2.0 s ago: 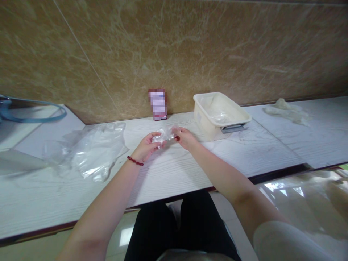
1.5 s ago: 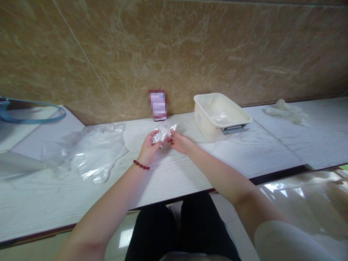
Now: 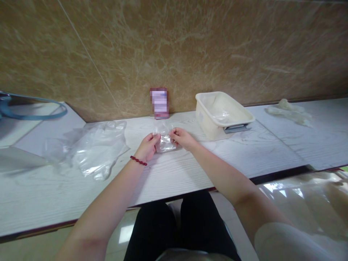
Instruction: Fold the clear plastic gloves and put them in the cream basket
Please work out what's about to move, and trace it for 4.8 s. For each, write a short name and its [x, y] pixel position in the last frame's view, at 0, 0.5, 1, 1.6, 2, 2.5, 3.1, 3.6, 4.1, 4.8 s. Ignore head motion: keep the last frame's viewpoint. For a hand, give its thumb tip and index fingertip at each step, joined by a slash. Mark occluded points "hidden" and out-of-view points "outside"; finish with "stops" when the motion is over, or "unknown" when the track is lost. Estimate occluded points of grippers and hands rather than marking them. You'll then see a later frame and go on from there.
clear plastic glove: [165, 140] [167, 143] [165, 142] [166, 142] [164, 138] [174, 132] [218, 115] [220, 116] hidden hidden
clear plastic glove: [58, 149] [58, 149] [58, 149] [58, 149] [58, 149] [58, 149] [58, 149] [58, 149] [58, 149] [54, 169]
left hand: [162, 136]/[160, 135] [168, 140]/[169, 136] [165, 138]/[165, 135] [159, 135]/[160, 138] [166, 142]/[162, 135] [161, 139]/[159, 126] [165, 143]/[165, 134] [165, 142]/[167, 136] [167, 147]/[169, 142] [56, 164]/[36, 163]
right hand: [168, 133]/[172, 135] [166, 137]/[168, 139] [166, 139]/[168, 137] [172, 135]/[172, 136] [169, 138]/[168, 131] [180, 131]/[183, 128] [226, 116]/[223, 117] unknown

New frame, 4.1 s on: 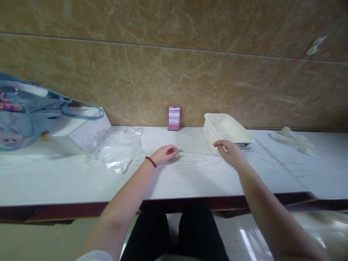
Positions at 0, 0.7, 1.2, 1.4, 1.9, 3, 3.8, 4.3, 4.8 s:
clear plastic glove: [95, 143] [89, 158] [89, 148] [106, 148] [150, 166] [174, 169] [164, 166] [161, 160] [159, 161]
left hand: [177, 154]/[179, 150] [90, 154]/[77, 151] [79, 144]/[79, 147] [88, 138]/[87, 141] [152, 147]/[156, 150] [161, 171]/[156, 159] [155, 167]/[153, 167] [149, 169]/[148, 163] [144, 162]/[144, 163]
right hand: [219, 147]/[213, 146] [194, 175]/[189, 174] [188, 171]/[183, 171] [185, 167]/[180, 167] [159, 165]/[160, 155] [189, 143]/[188, 146] [178, 165]/[176, 152] [170, 161]/[170, 150] [158, 191]/[163, 167]

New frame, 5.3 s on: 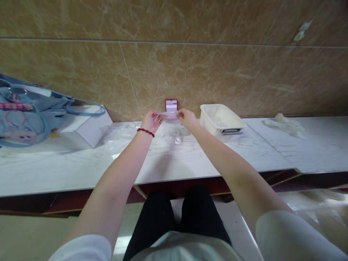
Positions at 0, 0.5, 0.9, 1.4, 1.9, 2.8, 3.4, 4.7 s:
clear plastic glove: [170, 129] [172, 139] [173, 143] [173, 143] [176, 143] [180, 144] [179, 144] [177, 143]
left hand: [157, 112]/[155, 112] [161, 152]/[159, 153] [159, 150]/[155, 145] [162, 137]/[157, 132] [168, 143]/[163, 132] [174, 155]/[176, 148] [172, 148]/[176, 145] [172, 141]/[174, 138]
right hand: [178, 116]/[177, 116] [181, 152]/[180, 151] [185, 156]/[184, 156] [186, 157]/[184, 156] [188, 158]/[184, 155] [194, 144]/[193, 141] [194, 138]/[193, 139] [186, 136]/[186, 132]

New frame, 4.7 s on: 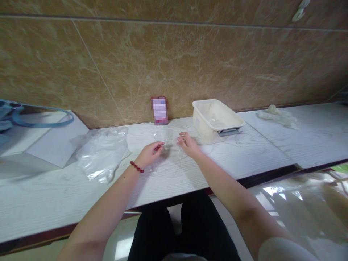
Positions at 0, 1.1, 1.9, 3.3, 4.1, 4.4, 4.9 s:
left hand: [163, 149]/[165, 144] [171, 145]/[171, 143] [178, 144]/[178, 138] [176, 140]/[176, 136] [171, 145]/[172, 147] [168, 143]/[168, 143] [145, 169]/[151, 163]
right hand: [179, 140]/[179, 135] [177, 146]/[178, 138] [179, 135]/[179, 133] [181, 139]/[181, 141] [186, 145]/[180, 148] [185, 145]/[180, 148] [183, 144]/[177, 146]

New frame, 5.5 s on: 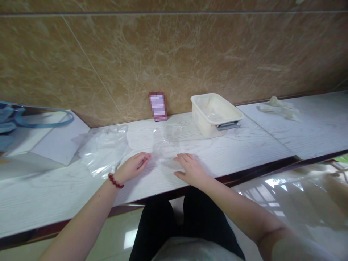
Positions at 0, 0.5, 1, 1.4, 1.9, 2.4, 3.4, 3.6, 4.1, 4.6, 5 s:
clear plastic glove: [165, 146] [165, 142] [167, 135] [168, 131] [168, 134] [168, 133] [168, 133] [168, 133] [168, 133] [171, 135] [172, 136]
left hand: [148, 162]/[150, 163] [154, 151]/[154, 144] [155, 135]/[158, 136] [158, 130]/[153, 125] [157, 132]/[157, 128] [156, 130]/[158, 129] [165, 135]/[164, 130] [166, 137]/[164, 129] [163, 140]/[161, 129] [170, 144]/[171, 136] [171, 143]/[171, 136]
right hand: [176, 174]/[174, 159] [178, 153]/[173, 148] [179, 135]/[178, 139] [178, 130]/[179, 133] [178, 132]/[181, 132] [179, 131]/[179, 127] [172, 133]/[173, 128] [172, 135]/[175, 128] unknown

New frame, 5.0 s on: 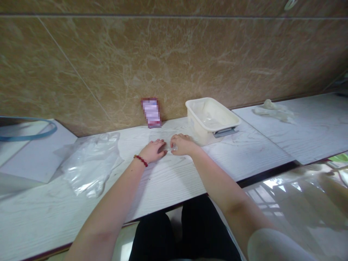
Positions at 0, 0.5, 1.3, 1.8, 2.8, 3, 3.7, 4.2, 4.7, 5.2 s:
clear plastic glove: [167, 144] [166, 143] [155, 148] [155, 152] [156, 151] [156, 151] [152, 143] [153, 145] [152, 146] [152, 143]
left hand: [166, 152]/[167, 144] [165, 150]/[167, 146] [146, 141]/[154, 136] [146, 153]/[150, 141] [142, 146]/[144, 147] [147, 150]/[149, 147] [147, 152]/[144, 140] stops
right hand: [173, 152]/[172, 148] [173, 148]/[170, 144] [169, 133]/[158, 143] [161, 144]/[158, 140] [163, 142]/[165, 142] [163, 140]/[164, 139] [159, 146]/[160, 135] [166, 132]/[161, 138] [160, 143]/[160, 141] [161, 141]/[163, 141]

